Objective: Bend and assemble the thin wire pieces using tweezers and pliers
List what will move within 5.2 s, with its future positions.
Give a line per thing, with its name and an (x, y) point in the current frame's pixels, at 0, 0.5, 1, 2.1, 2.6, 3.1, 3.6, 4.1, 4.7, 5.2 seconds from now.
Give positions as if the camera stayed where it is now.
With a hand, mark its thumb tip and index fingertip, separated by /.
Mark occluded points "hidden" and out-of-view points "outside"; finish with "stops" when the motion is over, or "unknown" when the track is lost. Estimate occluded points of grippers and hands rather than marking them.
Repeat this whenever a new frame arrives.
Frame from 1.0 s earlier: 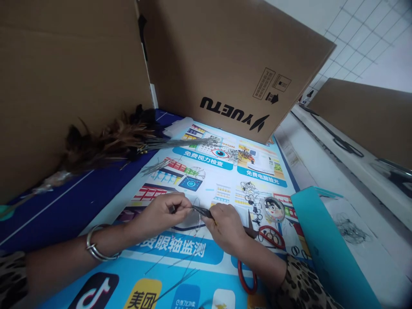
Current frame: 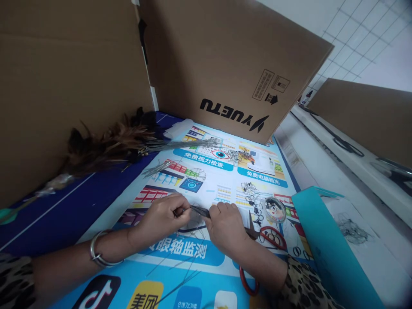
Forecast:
yellow-handled needle-nose pliers: (206, 213) (206, 213) (207, 214) (213, 210) (216, 210) (216, 208) (215, 210) (213, 213) stops
left hand: (186, 209)/(183, 216) (186, 208)/(182, 216) (186, 210)/(184, 216) (195, 210)/(188, 218) (194, 206)/(192, 213) (194, 207)/(194, 210) (193, 210)/(192, 212) (192, 217)/(191, 219) (194, 208)/(195, 209) (194, 207)/(194, 210)
right hand: (205, 220)/(211, 215) (205, 219)/(211, 215) (206, 219)/(212, 215) (211, 214)/(218, 216) (213, 213)/(218, 216) (213, 211)/(220, 215) (212, 213)/(219, 216) (210, 216)/(217, 218) stops

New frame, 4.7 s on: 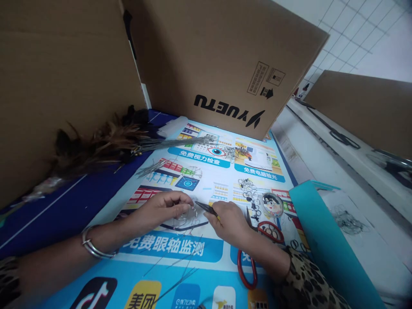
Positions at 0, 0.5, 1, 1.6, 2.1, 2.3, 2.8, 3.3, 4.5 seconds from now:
yellow-handled needle-nose pliers: (210, 209) (209, 211) (210, 215) (207, 213) (210, 211) (211, 209) (212, 201) hidden (216, 199)
right hand: (207, 213)/(214, 215) (206, 215)/(213, 216) (206, 220)/(216, 220) (204, 219)/(212, 216) (209, 217)/(217, 214) (210, 213)/(217, 210) (211, 206)/(217, 198) (199, 217)/(201, 211) (206, 211)/(204, 209)

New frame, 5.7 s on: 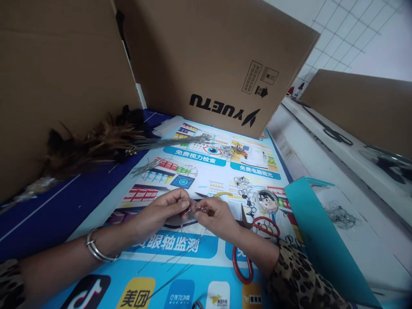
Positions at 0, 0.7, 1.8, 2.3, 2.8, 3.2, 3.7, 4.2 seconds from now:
left hand: (189, 201)/(188, 208) (188, 203)/(186, 208) (186, 206)/(186, 213) (187, 212)/(185, 216) (190, 205)/(188, 212) (191, 205)/(189, 210) (190, 205)/(187, 208) (188, 203)/(189, 206)
right hand: (197, 214)/(196, 213) (199, 213)/(198, 219) (197, 216)/(198, 220) (196, 216)/(199, 222) (197, 215)/(198, 222) (197, 213)/(199, 219) stops

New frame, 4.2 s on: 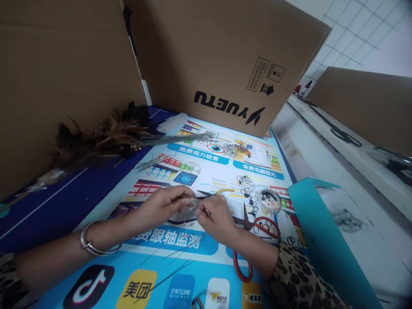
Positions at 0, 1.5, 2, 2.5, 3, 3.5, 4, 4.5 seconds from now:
yellow-handled needle-nose pliers: (212, 194) (212, 194) (213, 197) (214, 195) (214, 196) (207, 203) (206, 205) (205, 206)
thin bent silver wire piece: (194, 209) (195, 207) (189, 199) (188, 199) (187, 200) (185, 203) (186, 206) (184, 208)
left hand: (190, 200)/(192, 203) (193, 197)/(194, 196) (187, 190)/(186, 192) (182, 184)/(183, 188) (180, 187)/(182, 192) (183, 191)/(186, 191) (184, 195)/(187, 195) (183, 199)/(188, 197)
right hand: (199, 211)/(202, 215) (199, 210)/(203, 216) (207, 208)/(211, 193) (218, 203)/(219, 195) (214, 199)/(215, 197) (205, 207)/(209, 201) (204, 210)/(208, 204) (204, 213)/(209, 209)

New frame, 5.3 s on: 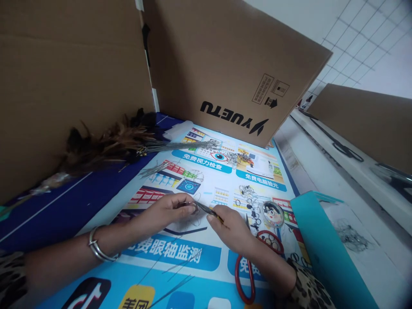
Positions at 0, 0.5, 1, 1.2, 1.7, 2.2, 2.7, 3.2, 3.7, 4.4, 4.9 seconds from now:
yellow-handled needle-nose pliers: (211, 212) (211, 213) (211, 215) (210, 215) (210, 216) (210, 209) (239, 190) (247, 189) (215, 219) (214, 222) (214, 225)
thin bent silver wire piece: (194, 211) (194, 210) (191, 214) (191, 214) (190, 214) (191, 206) (164, 175) (165, 186) (177, 204) (201, 216) (203, 214)
left hand: (195, 208)/(194, 211) (194, 205)/(193, 212) (192, 206)/(189, 215) (192, 206)/(190, 215) (191, 208)/(191, 215) (190, 201)/(189, 208) (166, 165)/(169, 167) (170, 171)/(176, 172) (178, 188)/(186, 192) (197, 205)/(206, 205) (197, 211)/(200, 204)
right hand: (210, 216)/(213, 221) (209, 217)/(214, 223) (209, 220)/(210, 219) (209, 221)/(210, 220) (208, 222)/(210, 221) (209, 213)/(210, 212) (237, 194)/(236, 188) (245, 195)/(245, 186) (213, 226)/(216, 216) (210, 221)/(211, 215) (213, 219)/(213, 223)

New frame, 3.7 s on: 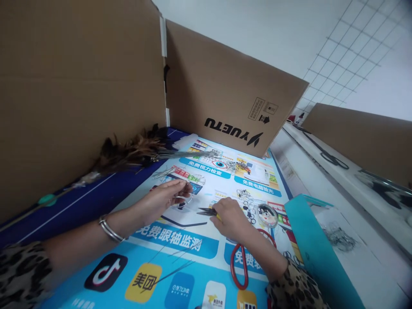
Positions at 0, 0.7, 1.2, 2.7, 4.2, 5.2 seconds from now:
thin bent silver wire piece: (183, 196) (202, 207) (204, 207) (204, 212) (213, 173) (215, 174)
left hand: (185, 183)/(191, 188) (199, 197)/(206, 198) (199, 204)/(202, 199) (199, 211)/(196, 212) (213, 163)/(208, 170) (204, 169)/(213, 164)
right hand: (211, 219)/(214, 211) (210, 211)/(210, 208) (212, 211)/(211, 214) (205, 220)/(211, 216) (224, 183)/(216, 181) (224, 183)/(221, 184)

